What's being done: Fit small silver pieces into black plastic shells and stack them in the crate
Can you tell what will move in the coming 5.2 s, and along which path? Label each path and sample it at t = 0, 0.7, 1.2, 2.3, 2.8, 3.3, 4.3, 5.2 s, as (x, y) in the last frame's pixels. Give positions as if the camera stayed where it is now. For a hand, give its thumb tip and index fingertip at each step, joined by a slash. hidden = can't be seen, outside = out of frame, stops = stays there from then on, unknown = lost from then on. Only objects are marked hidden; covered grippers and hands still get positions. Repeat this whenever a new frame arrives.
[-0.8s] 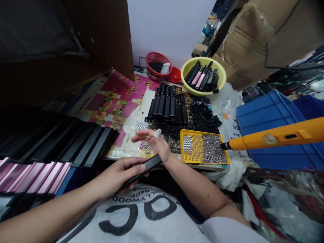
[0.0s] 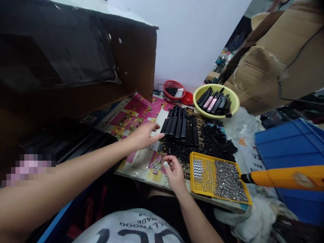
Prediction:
black plastic shell: (165, 124) (154, 136) (143, 163) (148, 183) (150, 183) hidden hidden hidden
black plastic shell: hidden (165, 127) (165, 127) (165, 127) (165, 127) (165, 127) (142, 170) (148, 166)
left hand: (164, 135)/(160, 130) (153, 137)/(154, 142) (137, 162)/(146, 169) (145, 185)/(150, 175) (154, 185)/(153, 188) (149, 140)/(148, 129) (140, 171)/(145, 175) (146, 176)/(147, 164)
right hand: (164, 164)/(164, 161) (159, 161)/(156, 159) (158, 158)/(157, 157) (200, 145)/(186, 136) (173, 149)/(157, 148) (166, 164)/(165, 164) (157, 164)/(154, 162) (160, 154)/(165, 153)

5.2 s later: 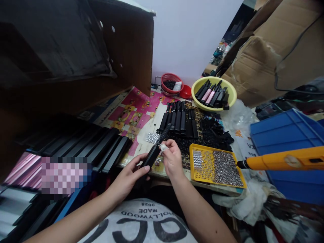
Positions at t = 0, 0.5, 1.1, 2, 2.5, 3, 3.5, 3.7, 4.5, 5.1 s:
black plastic shell: (151, 158) (153, 160) (154, 163) (132, 153) hidden hidden hidden hidden hidden hidden
black plastic shell: (164, 120) (164, 120) (164, 120) (164, 120) (166, 119) (161, 112) (145, 153) (145, 161) (152, 169) (153, 169)
left hand: (150, 167)/(150, 156) (151, 171)/(152, 156) (150, 171)/(151, 156) (134, 159)/(130, 153) (167, 125)/(161, 124) (154, 113)/(159, 116) (145, 161)/(147, 159) (142, 159)/(149, 168) (151, 164)/(159, 174) (152, 167)/(159, 176)
right hand: (162, 146)/(167, 145) (164, 148)/(166, 138) (173, 149)/(170, 141) (175, 141)/(163, 141) (173, 154)/(168, 155) (163, 159)/(158, 151) (158, 157)/(154, 152) (162, 145)/(164, 142) (167, 150)/(166, 142) (169, 148)/(168, 140)

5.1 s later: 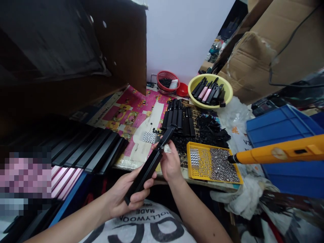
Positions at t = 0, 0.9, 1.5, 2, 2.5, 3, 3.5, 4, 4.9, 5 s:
black plastic shell: (147, 170) (148, 176) (123, 167) (87, 107) hidden hidden hidden hidden hidden hidden
black plastic shell: (166, 119) (166, 119) (166, 119) (166, 119) (155, 135) (140, 159) (140, 158) (136, 158) (142, 158) (143, 160)
left hand: (148, 167)/(155, 176) (145, 185)/(153, 164) (128, 170)/(135, 153) (101, 115)/(91, 108) unknown
right hand: (165, 147)/(164, 139) (184, 133)/(170, 132) (157, 149)/(148, 149) (161, 159)/(157, 155) (164, 157)/(160, 154) (154, 158)/(151, 155) (153, 158)/(151, 155) (157, 155)/(152, 153) (151, 146)/(154, 147) (150, 146)/(153, 147)

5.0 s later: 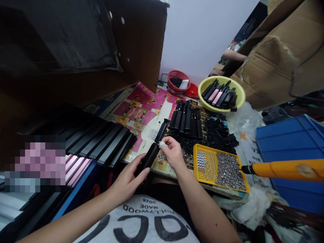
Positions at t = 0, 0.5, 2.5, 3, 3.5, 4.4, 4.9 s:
black plastic shell: (174, 119) (174, 119) hidden (142, 157) (148, 163) (162, 173) (83, 121)
right hand: (160, 144)/(162, 145) (163, 151)/(163, 142) (167, 155)/(164, 152) (157, 156)/(157, 153) (166, 143)/(168, 142) (174, 138)/(154, 145) (175, 151)/(169, 150)

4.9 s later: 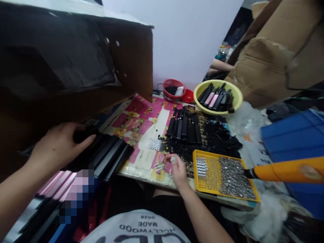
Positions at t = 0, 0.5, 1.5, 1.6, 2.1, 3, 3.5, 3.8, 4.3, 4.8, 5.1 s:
black plastic shell: (171, 127) (162, 140) (143, 167) (144, 167) (151, 166) (160, 191) (152, 195) (126, 158) hidden hidden hidden
black plastic shell: hidden hidden (172, 127) (172, 127) (172, 127) (172, 127) (172, 127) (172, 127) (172, 127) (159, 139) (148, 149)
right hand: (174, 159)/(168, 159) (170, 162)/(166, 162) (161, 167)/(160, 164) (161, 166)/(161, 164) (164, 153)/(166, 150) (186, 148)/(170, 151) (179, 149)/(164, 154) (175, 149)/(163, 151) (171, 163)/(167, 161) (169, 162)/(165, 160) (160, 167)/(157, 164)

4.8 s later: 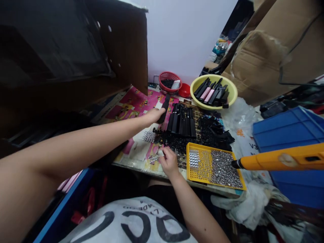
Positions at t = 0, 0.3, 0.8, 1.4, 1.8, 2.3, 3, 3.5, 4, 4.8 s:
black plastic shell: (150, 131) (138, 141) (138, 160) (138, 169) (140, 170) (140, 169) (147, 170) (89, 126) hidden hidden
black plastic shell: (171, 122) (171, 122) (171, 122) (171, 122) (171, 122) (171, 122) (171, 122) (171, 122) (173, 121) (135, 161)
right hand: (161, 155)/(157, 153) (152, 160)/(149, 157) (152, 149)/(152, 148) (157, 147)/(158, 147) (157, 148)/(158, 140) (171, 141)/(169, 137) (159, 139)/(145, 148) (162, 152)/(157, 152) (161, 154)/(157, 154) (153, 161)/(154, 158)

